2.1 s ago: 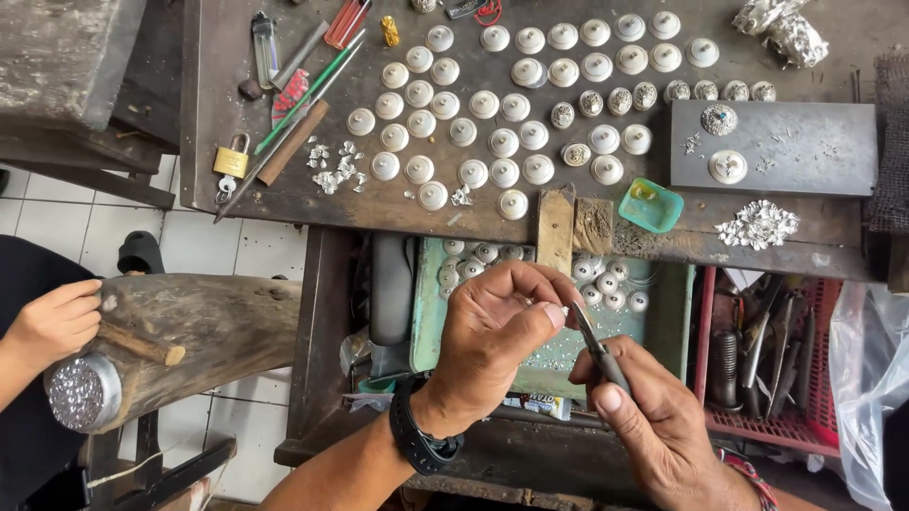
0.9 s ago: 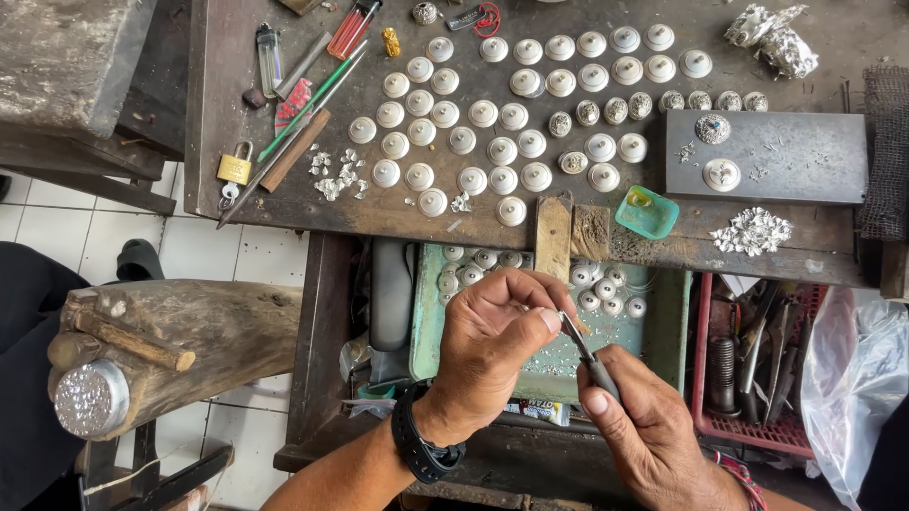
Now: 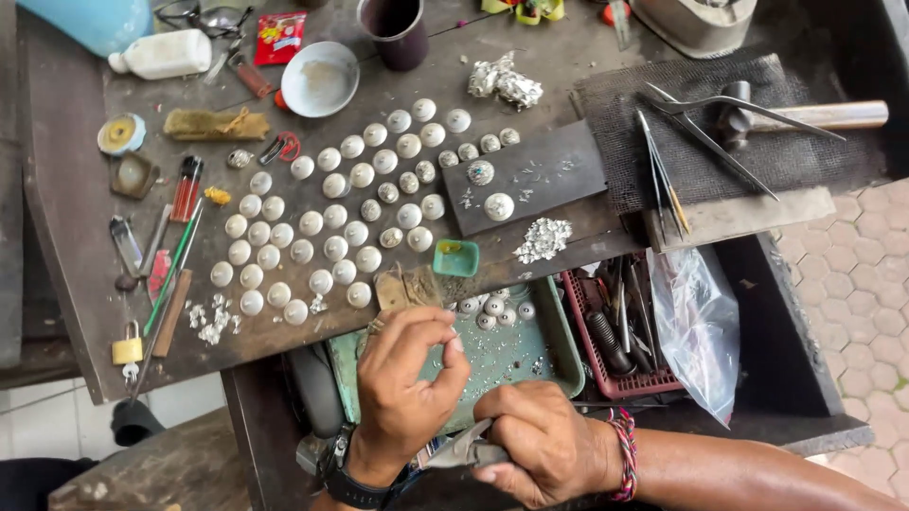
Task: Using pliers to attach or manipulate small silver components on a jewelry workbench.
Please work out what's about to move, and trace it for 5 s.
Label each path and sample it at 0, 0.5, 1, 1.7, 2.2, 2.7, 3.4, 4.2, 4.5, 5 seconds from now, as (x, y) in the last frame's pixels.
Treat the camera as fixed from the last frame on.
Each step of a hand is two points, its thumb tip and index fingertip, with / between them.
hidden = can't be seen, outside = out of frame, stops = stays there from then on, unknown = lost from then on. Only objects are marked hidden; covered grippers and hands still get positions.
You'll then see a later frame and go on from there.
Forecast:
dark metal cutting pliers: (476, 450) (486, 411) (502, 400) (538, 310) (469, 378) (469, 380) (460, 390) (462, 365) (481, 359) (483, 360)
tiny silver piece: hidden hidden hidden (472, 341) (383, 352) (383, 355) (372, 376) (278, 349) (248, 341) (261, 331)
left hand: (449, 337)/(451, 341) (542, 230)/(552, 231) (532, 238)/(547, 224) (459, 349)/(427, 350) (372, 363)/(340, 378) (374, 365)/(353, 384) (368, 396)/(370, 368) (375, 376)/(360, 366) (249, 360)/(248, 354) (255, 340)/(242, 335)
right hand: (486, 475)/(504, 446) (515, 424)/(532, 404) (513, 421)/(528, 405) (505, 355)/(525, 369) (475, 402)/(500, 428) (471, 400)/(513, 418) (463, 416)/(500, 420) (446, 385)/(467, 398) (466, 373)/(482, 390) (466, 376)/(484, 388)

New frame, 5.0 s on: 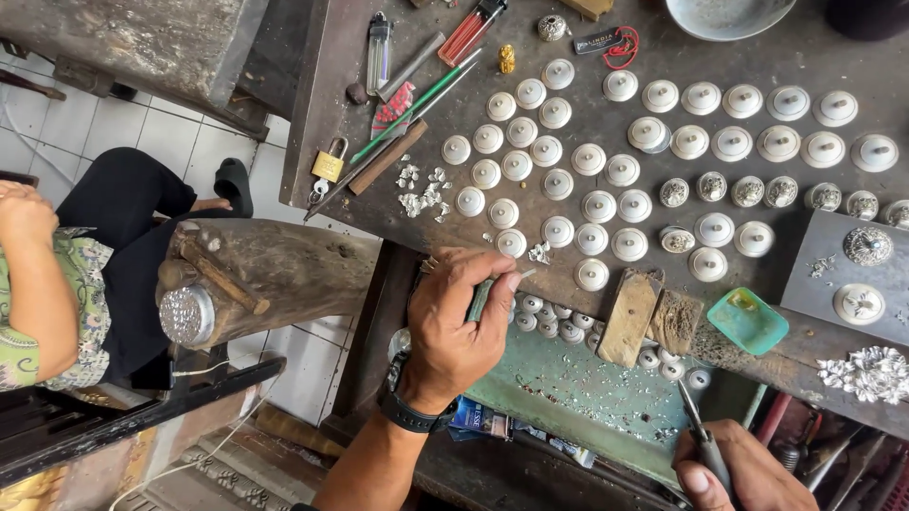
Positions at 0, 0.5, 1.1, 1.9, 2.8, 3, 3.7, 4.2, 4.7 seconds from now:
dark metal cutting pliers: (707, 447) (706, 448) (731, 466) (816, 498) (828, 475) (830, 482) (666, 451) stops
tiny silver piece: hidden hidden hidden (747, 464) (740, 478) (729, 467) (643, 391) stops
left hand: (512, 275)/(506, 264) (529, 265)/(542, 246) (557, 283)/(558, 275) (731, 460)/(722, 443) (742, 477)/(734, 479) (727, 464)/(713, 471) (640, 392)/(630, 400) stops
right hand: (682, 453)/(675, 465) (685, 455)/(677, 469) (713, 477)/(702, 483) (753, 476)/outside (750, 484)/outside (753, 492)/outside (664, 482)/(631, 464) (662, 478)/(642, 489) (658, 476)/(642, 475)

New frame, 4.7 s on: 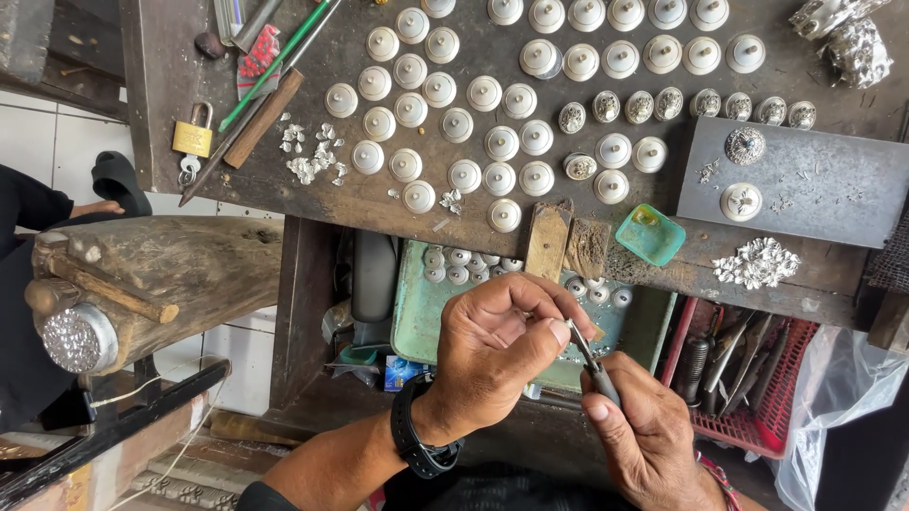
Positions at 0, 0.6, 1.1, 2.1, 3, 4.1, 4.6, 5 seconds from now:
dark metal cutting pliers: (601, 379) (713, 369) (702, 409) (616, 389) (615, 394) (724, 412) (714, 404) (717, 406)
tiny silver piece: (568, 322) (633, 385) (639, 385) (599, 336) (596, 337) (650, 391) stops
left hand: (566, 322)/(557, 335) (622, 385)/(620, 393) (632, 382)/(626, 388) (589, 338)/(591, 340) (590, 339)/(590, 339) (640, 387)/(635, 392) (650, 394)/(640, 395) (644, 387)/(641, 390)
right hand: (596, 400)/(584, 401) (668, 381)/(687, 399) (650, 391)/(707, 438) (620, 420)/(583, 410) (614, 419)/(594, 416) (654, 402)/(714, 389) (657, 397)/(697, 418) (654, 396)/(701, 410)

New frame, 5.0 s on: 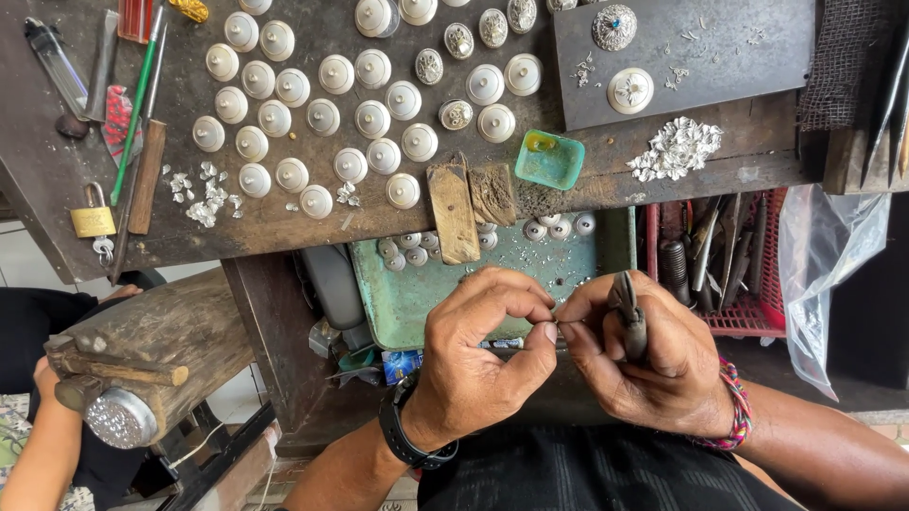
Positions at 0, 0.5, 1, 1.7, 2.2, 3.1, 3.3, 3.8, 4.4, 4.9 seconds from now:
dark metal cutting pliers: (629, 315) (546, 329) (515, 337) (518, 335) (525, 334) (621, 318) (613, 346) (549, 337) (521, 340) (520, 340)
tiny silver piece: (555, 322) (478, 309) (448, 302) (444, 301) (446, 300) (555, 325) (551, 324) (477, 314) (450, 306) (450, 306)
left hand: (546, 321)/(542, 325) (476, 313)/(467, 322) (446, 307)/(436, 319) (445, 308)/(435, 319) (446, 306)/(439, 319) (546, 325)/(542, 324) (543, 325)/(545, 330) (471, 317)/(471, 321) (448, 307)/(446, 320) (446, 309)/(444, 322)
right hand: (569, 325)/(611, 326) (545, 365)/(541, 369) (515, 373)/(508, 375) (517, 366)/(510, 366) (523, 359)/(542, 369) (572, 330)/(624, 360) (568, 329)/(623, 351) (540, 370)/(537, 374) (519, 373)/(512, 372) (517, 372)/(523, 377)

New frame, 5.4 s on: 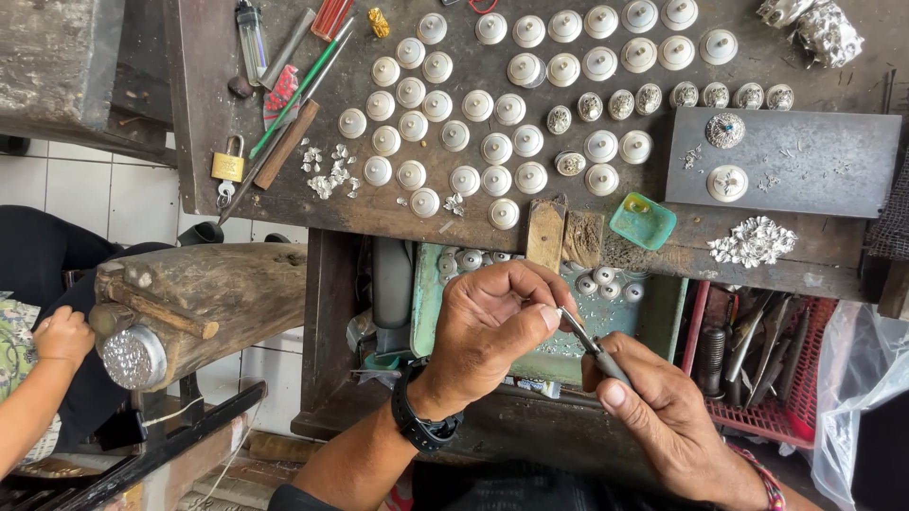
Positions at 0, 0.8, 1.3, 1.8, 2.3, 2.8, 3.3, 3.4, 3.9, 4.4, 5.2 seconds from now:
dark metal cutting pliers: (604, 361) (606, 359) (610, 358) (609, 356) (610, 358) (612, 358) (683, 368) (714, 388) (691, 391) (819, 309) (906, 279)
tiny silver piece: (560, 309) (556, 310) (555, 313) (557, 312) (558, 313) (558, 313) (582, 339) (605, 358) (633, 361) hidden hidden
left hand: (556, 315)/(550, 321) (555, 312)/(548, 321) (553, 314)/(547, 326) (554, 314)/(550, 323) (556, 316)/(552, 324) (556, 316)/(549, 324) (577, 337)/(574, 348) (602, 356)/(597, 365) (625, 353)/(630, 362) (661, 356)/(644, 340) (648, 341)/(642, 332)
right hand: (608, 386)/(589, 398) (612, 382)/(607, 410) (621, 383)/(617, 413) (616, 378)/(625, 406) (615, 379)/(628, 408) (615, 383)/(640, 407) (633, 380)/(679, 405) (641, 377)/(696, 422) (645, 374)/(692, 400) (768, 302)/(782, 304) (855, 262)/(873, 317)

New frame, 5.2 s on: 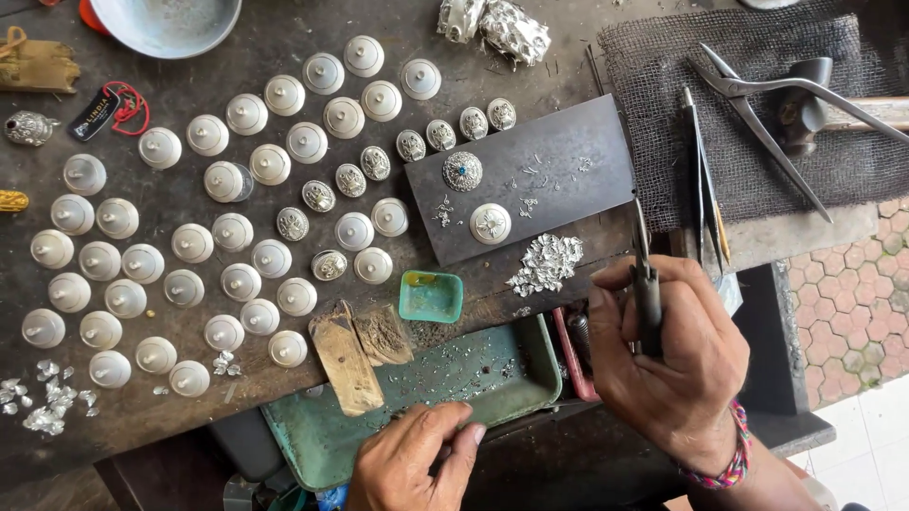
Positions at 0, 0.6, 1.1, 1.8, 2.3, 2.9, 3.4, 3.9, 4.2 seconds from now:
dark metal cutting pliers: (646, 287) (501, 409) (472, 411) (461, 414) (460, 405) (464, 402) (481, 416) (503, 411) (512, 394)
left hand: (475, 421)/(466, 414) (449, 477)/(435, 486) (145, 457)/(127, 450) (181, 442)/(169, 437) (143, 463)/(144, 449) (160, 446)/(153, 450) outside outside/(457, 501) (447, 508)/(442, 495)
right hand: (603, 280)/(634, 340) (476, 406)/(521, 431) (459, 417)/(497, 434) (450, 424)/(488, 437) (448, 418)/(487, 427) (449, 410)/(485, 421) (446, 460)/(455, 457) (474, 488)/(535, 493) (477, 469)/(537, 478)

